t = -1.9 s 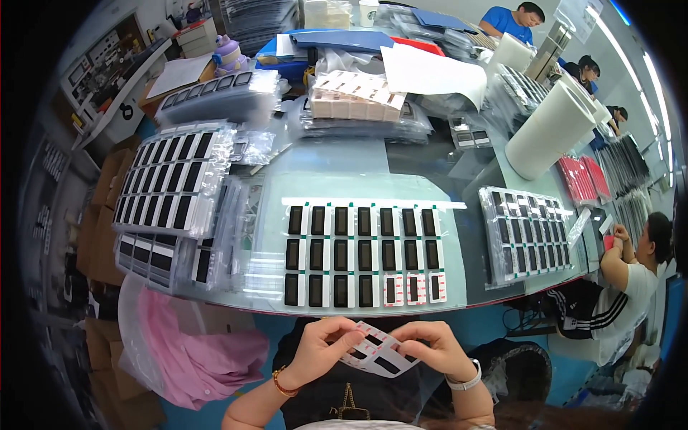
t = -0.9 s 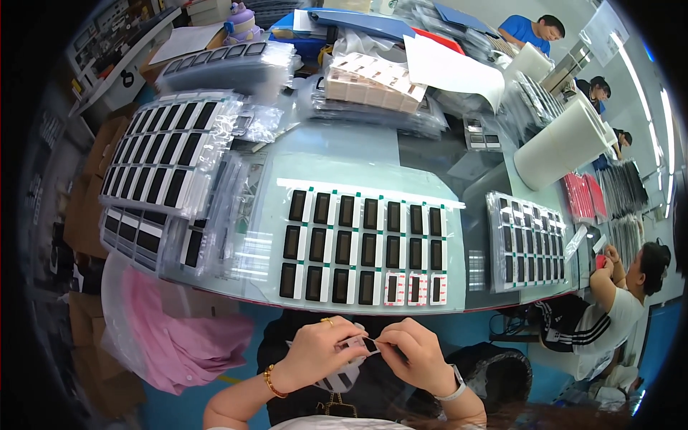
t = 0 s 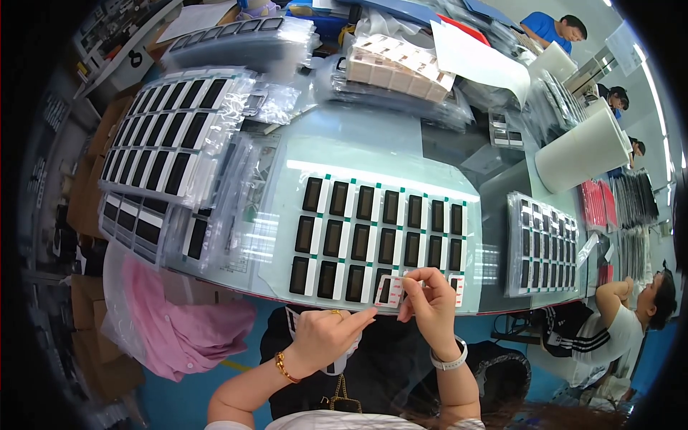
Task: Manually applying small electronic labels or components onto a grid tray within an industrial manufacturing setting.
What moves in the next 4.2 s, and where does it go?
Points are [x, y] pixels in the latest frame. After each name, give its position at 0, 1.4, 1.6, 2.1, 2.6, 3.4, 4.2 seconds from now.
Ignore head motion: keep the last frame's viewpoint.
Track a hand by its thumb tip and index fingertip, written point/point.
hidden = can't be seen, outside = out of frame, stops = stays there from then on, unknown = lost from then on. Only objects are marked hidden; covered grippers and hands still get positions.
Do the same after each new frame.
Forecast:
white label backing sheet: [335, 359] [332, 355] [330, 356] [337, 360] [335, 357] [363, 379] [335, 362]
left hand: [368, 323]/[372, 311] [358, 315]/[376, 303] [358, 314]/[376, 302] [369, 316]/[376, 298] [368, 311]/[375, 289] [374, 340]/[371, 312] [327, 322]/[331, 324]
right hand: [406, 281]/[405, 282] [402, 281]/[403, 280] [401, 283]/[403, 281] [402, 276]/[406, 275] [411, 278]/[408, 261] [388, 345]/[382, 343] [375, 336]/[376, 330]

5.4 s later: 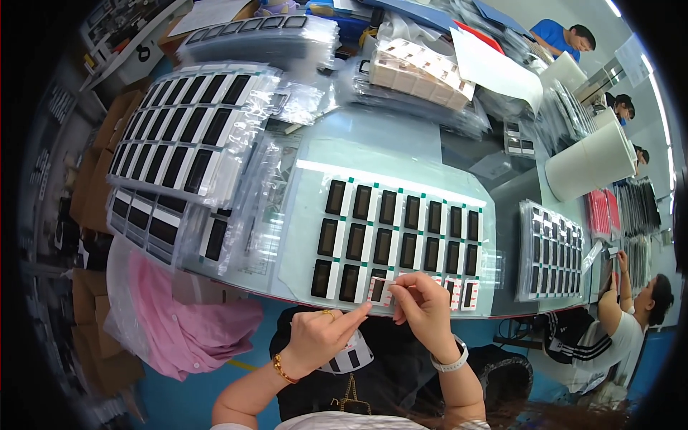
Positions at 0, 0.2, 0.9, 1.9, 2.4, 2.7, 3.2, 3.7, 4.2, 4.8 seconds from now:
white label backing sheet: [346, 356] [347, 356] [355, 358] [349, 357] [350, 358] [364, 370] [361, 373] [334, 361] [352, 369] hidden
red-printed white adhesive frame label: hidden hidden hidden hidden hidden hidden hidden [355, 353] [424, 293] [423, 291]
left hand: [358, 319]/[366, 304] [358, 318]/[367, 303] [366, 319]/[377, 310] [359, 315]/[370, 294] [360, 315]/[368, 297] [370, 344]/[368, 315] [351, 353]/[356, 348] [326, 323]/[329, 325] [362, 336]/[352, 335] unknown
right hand: [393, 287]/[394, 288] [394, 288]/[394, 288] [393, 288]/[396, 288] [407, 297]/[401, 278] [387, 303]/[372, 284] [374, 342]/[366, 329] [375, 344]/[369, 340] [366, 348]/[365, 343] [438, 286]/[438, 285] [433, 283]/[434, 281]

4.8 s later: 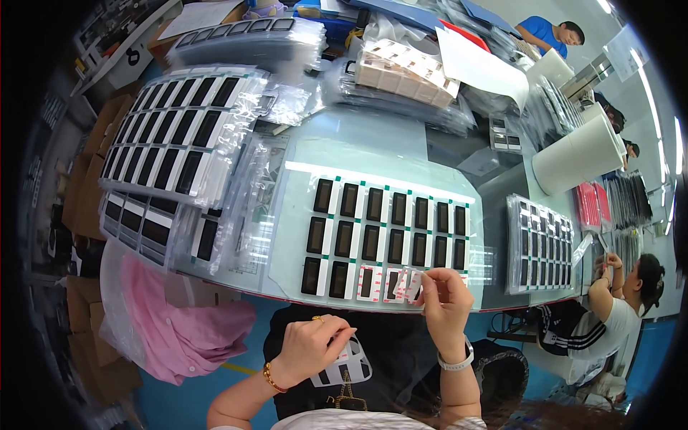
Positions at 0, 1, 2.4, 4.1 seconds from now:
white label backing sheet: hidden [345, 365] [322, 347] [320, 347]
red-printed white adhesive frame label: [413, 286] [395, 302] [347, 284] [346, 284]
right hand: [422, 278]/[424, 276] [413, 294]/[415, 292] [364, 277]/[365, 274] [361, 279]/[362, 275]

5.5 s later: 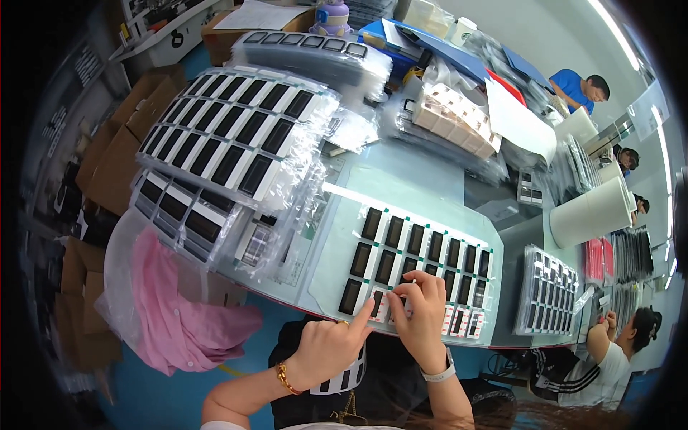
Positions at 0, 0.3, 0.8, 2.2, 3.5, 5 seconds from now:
white label backing sheet: [342, 373] [347, 370] [368, 387] [327, 352] stops
red-printed white adhesive frame label: hidden hidden [363, 366] [357, 302] [356, 303] [359, 298]
left hand: [367, 332]/[371, 302] [372, 317]/[375, 288] [364, 358]/[369, 340] [332, 329]/[337, 319] [331, 330]/[353, 314] [336, 325]/[346, 300]
right hand: [392, 296]/[399, 293] [396, 304]/[398, 290] [379, 356]/[375, 357] [370, 297]/[371, 296] [368, 299]/[370, 296] [381, 295]/[376, 275]

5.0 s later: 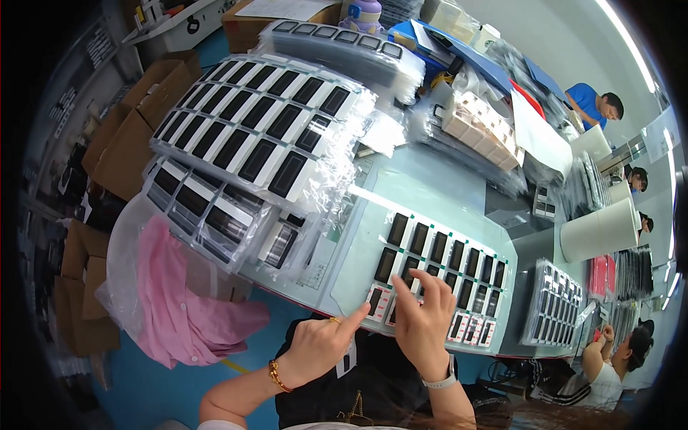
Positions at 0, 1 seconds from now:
red-printed white adhesive frame label: [377, 302] [364, 299]
left hand: [353, 329]/[366, 304] [340, 322]/[346, 314]
right hand: [401, 301]/[397, 281] [487, 345]/[496, 333]

